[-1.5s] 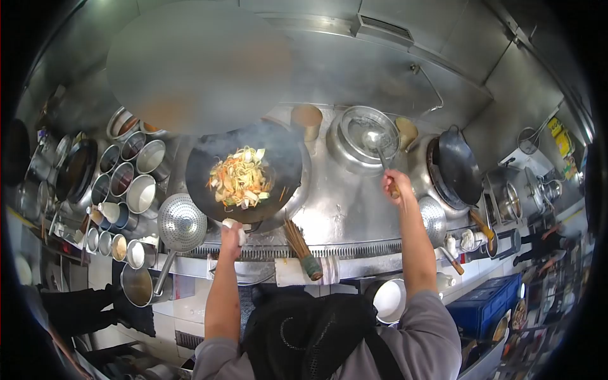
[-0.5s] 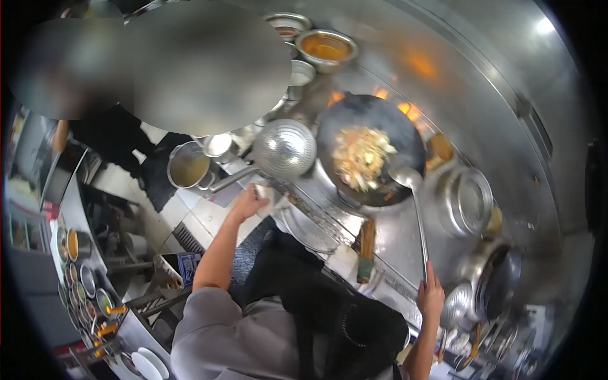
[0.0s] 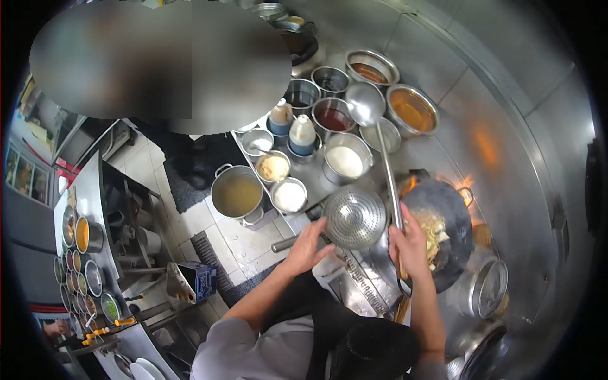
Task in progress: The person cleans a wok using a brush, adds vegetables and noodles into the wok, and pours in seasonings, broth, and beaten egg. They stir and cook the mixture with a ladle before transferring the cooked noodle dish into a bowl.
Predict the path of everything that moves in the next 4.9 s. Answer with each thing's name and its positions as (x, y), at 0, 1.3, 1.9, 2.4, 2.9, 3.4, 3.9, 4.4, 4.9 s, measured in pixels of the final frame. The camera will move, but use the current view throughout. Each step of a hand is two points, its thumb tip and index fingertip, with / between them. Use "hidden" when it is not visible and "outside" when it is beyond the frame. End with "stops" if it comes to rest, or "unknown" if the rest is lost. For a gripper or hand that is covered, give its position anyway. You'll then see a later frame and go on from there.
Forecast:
long steel ladle with wooden handle: (388, 166) (325, 98) (455, 287) (441, 314) (445, 241) (348, 93) (339, 88) (439, 186) (439, 293)
plastic squeeze bottle of dark sauce: (302, 135) (293, 138) (361, 220) (405, 256) (329, 144) (305, 137) stops
left hand: (333, 249)/(324, 219) (309, 146)/(277, 124) (378, 239)/(378, 204) (418, 275)/(419, 248) (347, 159)/(319, 124) (318, 142)/(295, 117) (322, 209)/(320, 187) (318, 227)/(319, 217) (398, 313)/(415, 298)
right hand: (392, 230)/(401, 205) (336, 127)/(342, 118) (430, 343)/(447, 326) (412, 369)/(424, 353) (422, 305)/(436, 287) (349, 119)/(358, 109) (338, 103)/(348, 101) (443, 255)/(444, 235) (426, 334)/(436, 321)

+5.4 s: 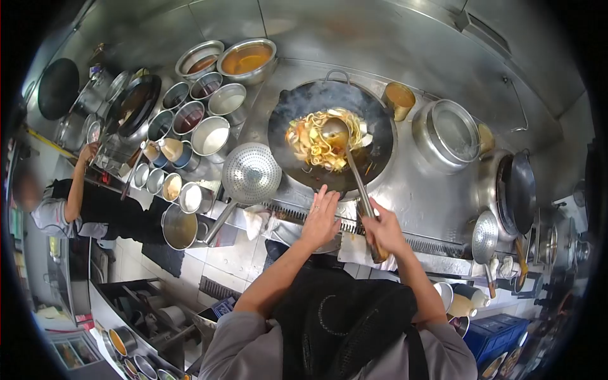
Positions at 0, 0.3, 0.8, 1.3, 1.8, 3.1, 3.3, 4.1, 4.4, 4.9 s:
long steel ladle with wooden handle: (356, 174) (373, 161) (325, 185) (142, 277) (118, 253) (114, 245) stops
small metal seasoning spoon: (159, 184) (159, 184) (159, 184) (159, 184) (155, 180) (169, 184) (173, 181) (174, 184) (176, 185) (187, 186)
left hand: (340, 221)/(338, 193) (336, 220)/(337, 193) (366, 194)/(347, 162) (123, 287)/(133, 292) (107, 259)/(115, 263) (102, 249)/(110, 255) stops
right hand: (365, 222)/(369, 201) (395, 216)/(391, 193) (344, 219)/(309, 206) (185, 191)/(187, 186) (151, 170)/(154, 172) (163, 180)/(168, 180) (172, 173)/(177, 174) (170, 177)/(174, 178) (175, 175)/(179, 177) (182, 172)/(187, 176)

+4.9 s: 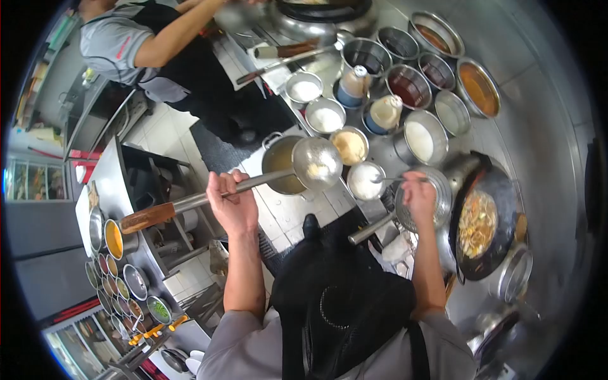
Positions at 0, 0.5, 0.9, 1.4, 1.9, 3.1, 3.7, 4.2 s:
long steel ladle with wooden handle: (242, 185) (261, 191) (263, 198) (275, 204) (497, 310) (500, 269) (484, 287) (485, 293)
small metal seasoning spoon: (388, 180) (385, 190) (397, 191) (374, 187) stops
left hand: (209, 175)/(222, 193) (215, 183)/(228, 200) (216, 191)/(230, 208) (226, 194)/(238, 210) (492, 301)/(503, 294) (452, 303)/(472, 288) (448, 295)/(467, 285) (447, 291)/(465, 282)
right hand: (411, 175)/(404, 175) (405, 193)/(397, 190) (422, 197)/(413, 193) (403, 201)/(414, 195) (497, 332)/(489, 321) (483, 295)/(495, 284) (486, 326)/(490, 314) (471, 332)/(483, 318)

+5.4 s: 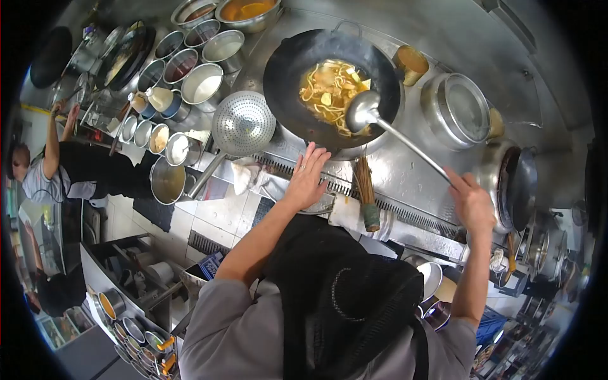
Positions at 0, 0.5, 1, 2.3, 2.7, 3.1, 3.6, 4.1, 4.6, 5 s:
long steel ladle with wooden handle: (409, 143) (384, 120) (365, 112) (365, 117) (352, 102) (391, 134) (319, 82) (260, 83) (249, 85) (249, 85)
left hand: (323, 183)/(328, 155) (325, 182)/(328, 154) (289, 195)/(287, 176) (330, 155)/(328, 151) (326, 161)/(326, 152) (314, 177)/(319, 147) (210, 91)/(204, 75) (215, 99)/(215, 80) stops
right hand: (456, 189)/(449, 169) (401, 171)/(404, 158) (373, 151)/(376, 137) (373, 162)/(377, 148) (373, 139)/(375, 122) (415, 182)/(415, 164) (324, 142)/(334, 124) (260, 130)/(271, 116) (250, 128)/(261, 116) (253, 128)/(262, 117)

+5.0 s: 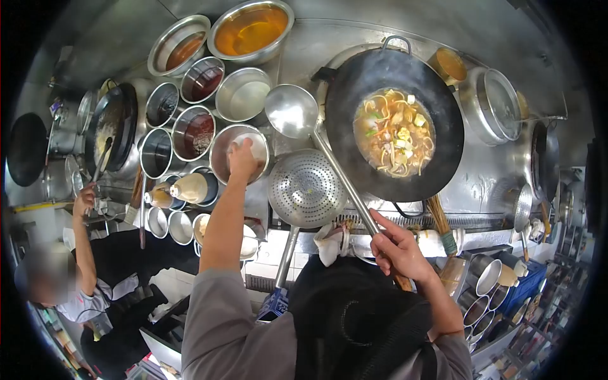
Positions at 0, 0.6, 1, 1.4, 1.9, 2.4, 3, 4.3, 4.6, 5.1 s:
long steel ladle with wooden handle: (338, 171) (354, 202) (356, 235) (368, 244) (371, 215) (355, 184) (360, 201) (390, 232) (442, 217) (466, 203)
left hand: (261, 162)/(250, 142) (254, 156)/(245, 145) (277, 136)/(272, 127) (286, 131)/(278, 130) (260, 164)/(245, 144) (257, 161)/(249, 140) (254, 160)/(250, 150) (264, 144)/(270, 132) (282, 174)/(279, 155) (429, 235)/(430, 213)
right hand: (377, 239)/(371, 214) (388, 247)/(376, 219) (391, 264)/(372, 235) (403, 272)/(382, 241) (405, 249)/(386, 221) (396, 221)/(384, 200) (390, 231)/(376, 206) (422, 255)/(400, 231) (464, 253)/(449, 225) (475, 238)/(478, 214)

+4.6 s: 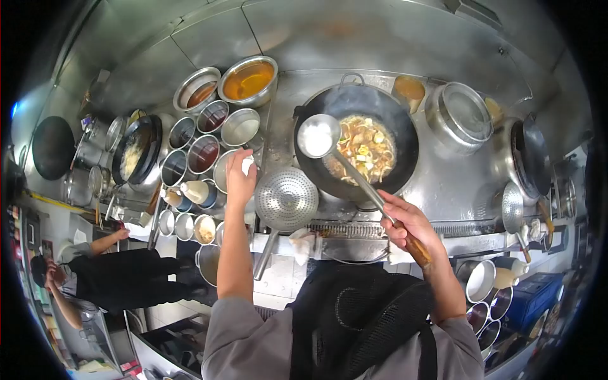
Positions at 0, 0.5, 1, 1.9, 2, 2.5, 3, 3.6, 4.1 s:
long steel ladle with wooden handle: (361, 180) (407, 184) (410, 170) (400, 163) (410, 166) (400, 166) (402, 153) (392, 180) (460, 184)
left hand: (252, 166)/(250, 152) (385, 225)/(379, 201) (383, 227)/(376, 206) stops
right hand: (387, 207)/(377, 193) (428, 217)/(424, 194) (428, 204)/(425, 184) (418, 191)/(414, 175) (427, 201)/(424, 183) (417, 200)/(414, 181) (416, 185)/(415, 167) (434, 203)/(422, 192) (501, 210)/(493, 192)

